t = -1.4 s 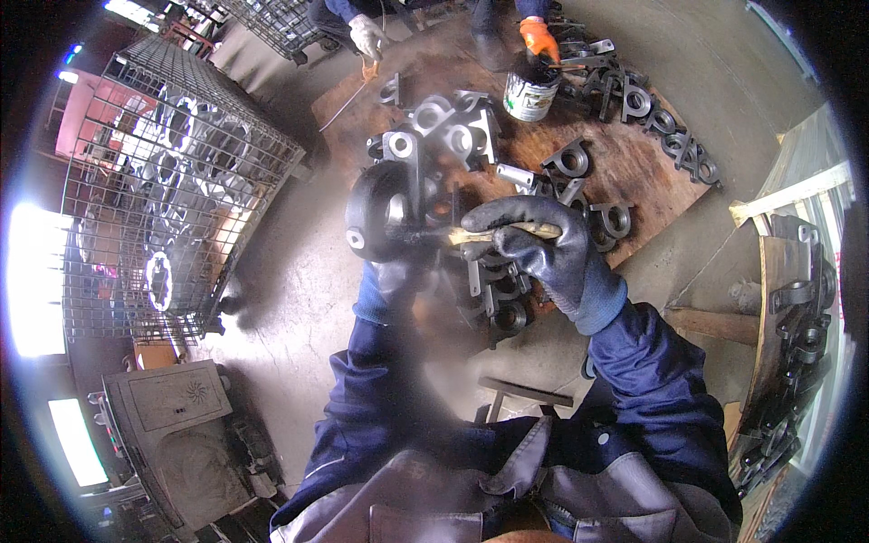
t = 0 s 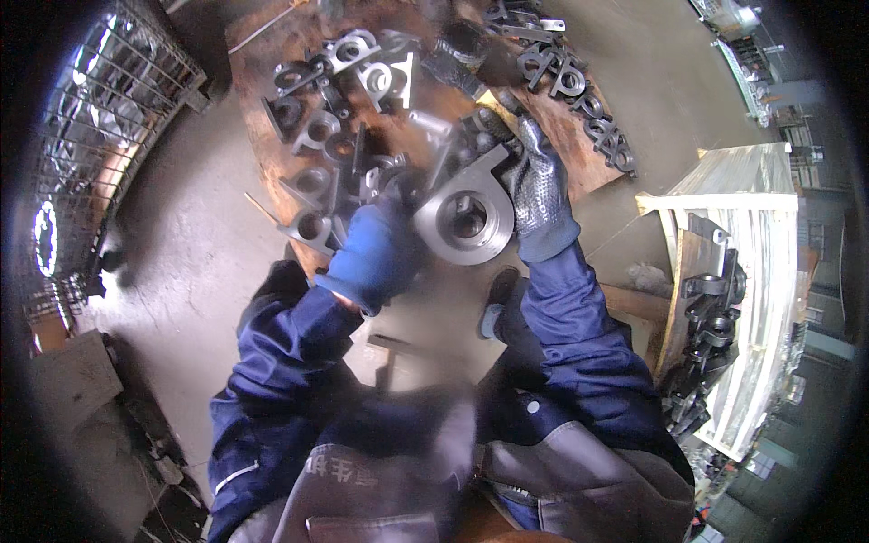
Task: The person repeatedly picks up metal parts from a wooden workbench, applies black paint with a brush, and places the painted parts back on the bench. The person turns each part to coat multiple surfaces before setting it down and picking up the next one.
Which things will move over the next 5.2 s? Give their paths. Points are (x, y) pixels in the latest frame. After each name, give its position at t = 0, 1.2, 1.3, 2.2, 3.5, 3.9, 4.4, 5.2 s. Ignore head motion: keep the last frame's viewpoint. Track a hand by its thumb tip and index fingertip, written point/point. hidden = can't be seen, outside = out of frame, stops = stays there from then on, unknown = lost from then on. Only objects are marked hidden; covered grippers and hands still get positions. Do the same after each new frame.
wooden-handled paintbrush: (486, 98) (568, 106) (562, 105) (578, 108) (627, 132) (616, 122) (604, 121) (531, 104)
metal bearing housing: (464, 210) (328, 123) (300, 127) (320, 166) hidden hidden hidden hidden
metal bearing housing: (320, 132) (320, 132) (320, 132) (320, 132) (320, 132) (320, 132) (320, 132) (289, 158)
left hand: (420, 228)/(420, 180) (301, 178)/(284, 158) (279, 182)/(258, 168) (289, 186)/(285, 179) (415, 157)/(408, 155) (296, 162)/(287, 158) (299, 156)/(287, 152) (269, 200)/(278, 204)
right hand: (531, 121)/(494, 101) (599, 129)/(577, 96) (594, 128)/(572, 96) (622, 140)/(597, 109) (649, 158)/(640, 137) (640, 150)/(626, 126) (628, 149)/(615, 126) (566, 119)/(544, 103)

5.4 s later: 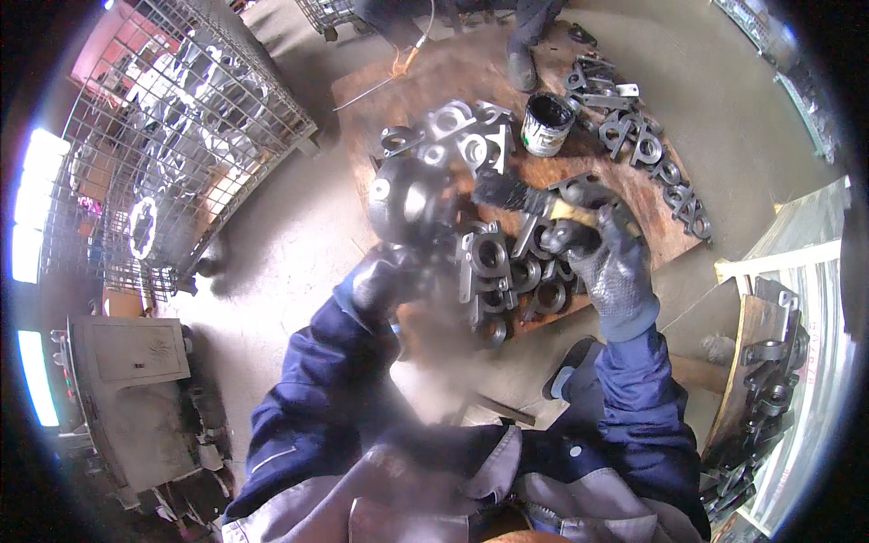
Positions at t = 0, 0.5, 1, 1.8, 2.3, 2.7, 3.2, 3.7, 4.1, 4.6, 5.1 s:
wooden-handled paintbrush: (554, 208) (507, 233) (491, 244) (493, 232) (491, 220) (505, 221) (489, 234) (492, 224) (492, 219) (504, 222) (500, 218)
metal bearing housing: (410, 201) (423, 205) (419, 210) (422, 212) (423, 205) (418, 203) (421, 208) (419, 206) (426, 205) (423, 207) (433, 206)
left hand: (415, 261)/(426, 258) (449, 246)/(455, 230) (448, 243)/(455, 237) (455, 252)/(440, 210) (440, 234)/(448, 224) (435, 246)/(452, 219) (437, 244)/(451, 238) (444, 239)/(446, 222) (453, 234)/(456, 224) stops
right hand: (584, 220)/(573, 200) (547, 257)/(526, 226) (529, 247)/(507, 233) (543, 227)/(507, 219) (538, 227)/(509, 210) (546, 226)/(520, 215) (530, 234)/(506, 221) (541, 223)/(506, 212) (544, 224)/(503, 205) (546, 223)/(522, 212) (557, 213)/(518, 198)

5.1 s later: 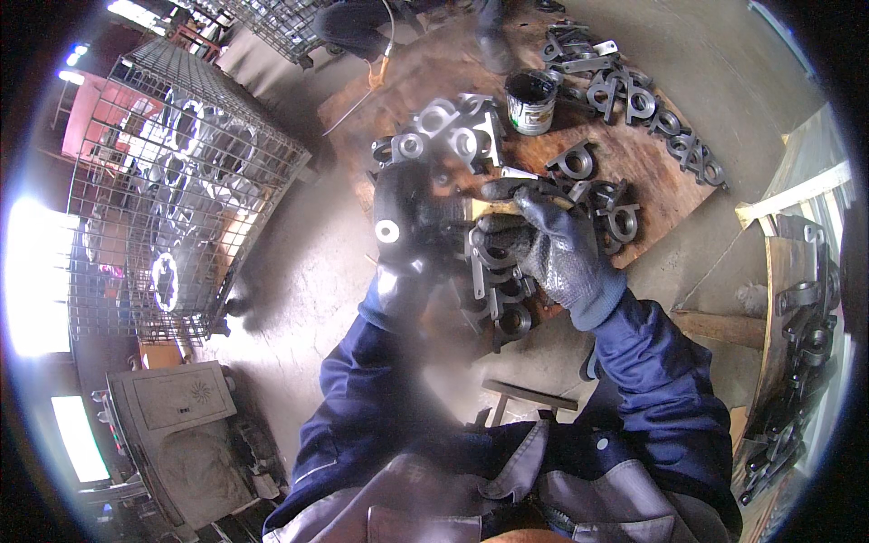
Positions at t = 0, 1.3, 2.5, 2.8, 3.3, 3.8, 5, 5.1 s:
wooden-handled paintbrush: (478, 209) (581, 135) (558, 151) (477, 221) (443, 263) (454, 257) (587, 140) (596, 136)
metal bearing housing: (411, 212) (526, 220) (330, 219) (355, 215) (397, 212) (415, 208) (440, 215) (449, 210)
left hand: (438, 236)/(443, 221) (510, 277)/(505, 238) (357, 255)/(342, 249) (376, 254)/(359, 243) (414, 251)/(396, 234) (429, 262)/(411, 240) (478, 297)/(488, 270) (492, 294)/(501, 268)
right hand: (536, 191)/(494, 185) (622, 142)/(589, 128) (598, 160)/(560, 145) (518, 225)/(498, 205) (447, 284)/(435, 244) (466, 272)/(431, 241) (608, 163)/(595, 125) (636, 151)/(607, 120)

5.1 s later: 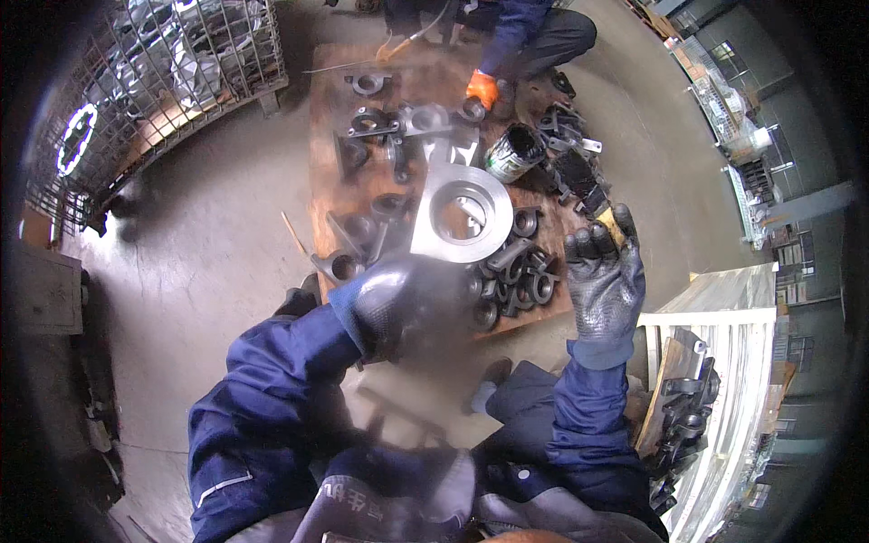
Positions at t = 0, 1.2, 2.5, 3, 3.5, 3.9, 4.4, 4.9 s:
wooden-handled paintbrush: (606, 217) (620, 229) (618, 247) (595, 225) (518, 246) (495, 247) (473, 252) (482, 238)
metal bearing housing: (460, 212) (441, 299) hidden hidden hidden hidden hidden hidden
metal bearing housing: (441, 156) (441, 156) (431, 157) (448, 133) (428, 199) (439, 196) (421, 202) (429, 198)
left hand: (471, 305)/(482, 284) (434, 354)/(445, 340) (432, 189)/(413, 183) (413, 182)/(424, 174) (408, 238)/(416, 206) (425, 246)/(413, 222) (401, 250)/(398, 223) (399, 243)/(399, 232)
right hand: (631, 242)/(618, 211) (637, 254)/(628, 228) (635, 271)/(623, 247) (622, 249)/(603, 225) (562, 265)/(534, 240) (537, 280)/(501, 240) (516, 260)/(485, 235) (537, 239)/(496, 233)

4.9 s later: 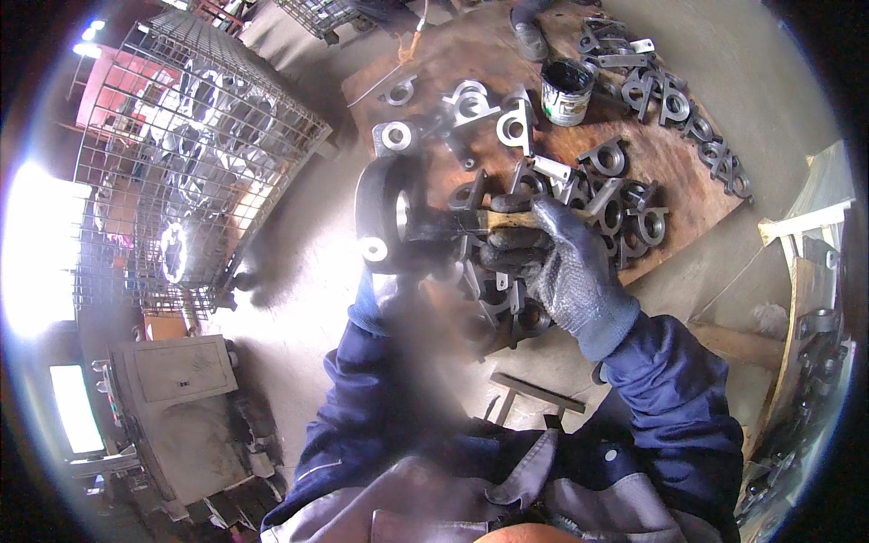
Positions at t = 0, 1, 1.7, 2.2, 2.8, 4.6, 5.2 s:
wooden-handled paintbrush: (492, 220) (478, 201) (472, 220) (487, 216) (475, 230) (545, 149) (480, 229)
metal bearing housing: (396, 214) (402, 206) (392, 206) (396, 211) (396, 217) (522, 243) (397, 190)
left hand: (418, 254)/(435, 237) (441, 242)/(446, 232) (443, 273)/(439, 251) (437, 246)/(439, 231) (445, 263)/(430, 224) (524, 281)/(523, 242) (430, 213)/(421, 225)
right hand: (555, 197)/(511, 207) (536, 204)/(504, 187) (524, 208)/(487, 200) (543, 197)/(502, 192) (514, 225)/(487, 207) (574, 171)/(560, 156) (514, 257)/(496, 222)

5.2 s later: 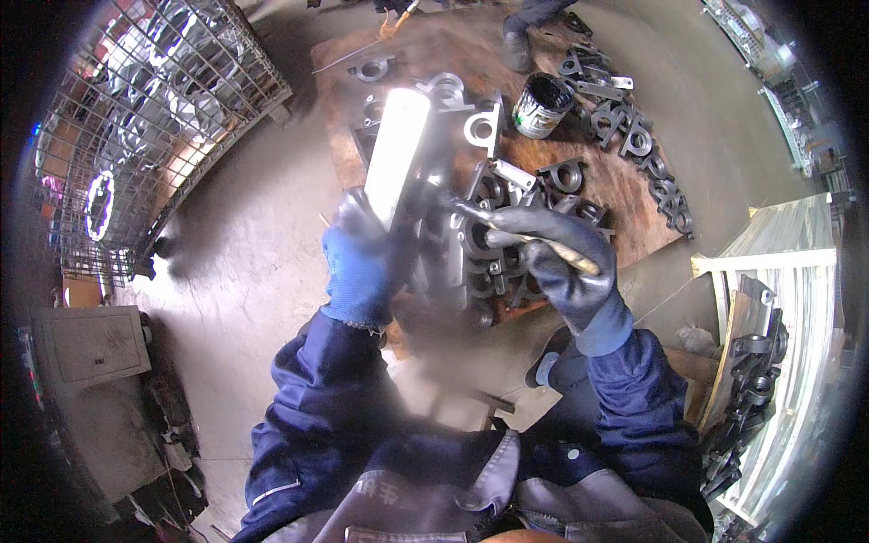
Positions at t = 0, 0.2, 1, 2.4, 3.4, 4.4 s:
wooden-handled paintbrush: (496, 223) (494, 227) (539, 212) (562, 133) (706, 185) (695, 188)
metal bearing housing: (411, 163) (426, 169) (429, 176) (494, 202) (498, 193) hidden
left hand: (420, 196)/(397, 207) (426, 212)/(402, 212) (432, 235)/(421, 225) (474, 244)/(474, 222) (470, 224)/(466, 222) (422, 152)/(408, 149)
right hand: (535, 256)/(508, 218) (505, 253)/(486, 216) (566, 265)/(552, 217) (508, 214)/(539, 140) (677, 204)/(699, 180) (675, 204)/(683, 186)

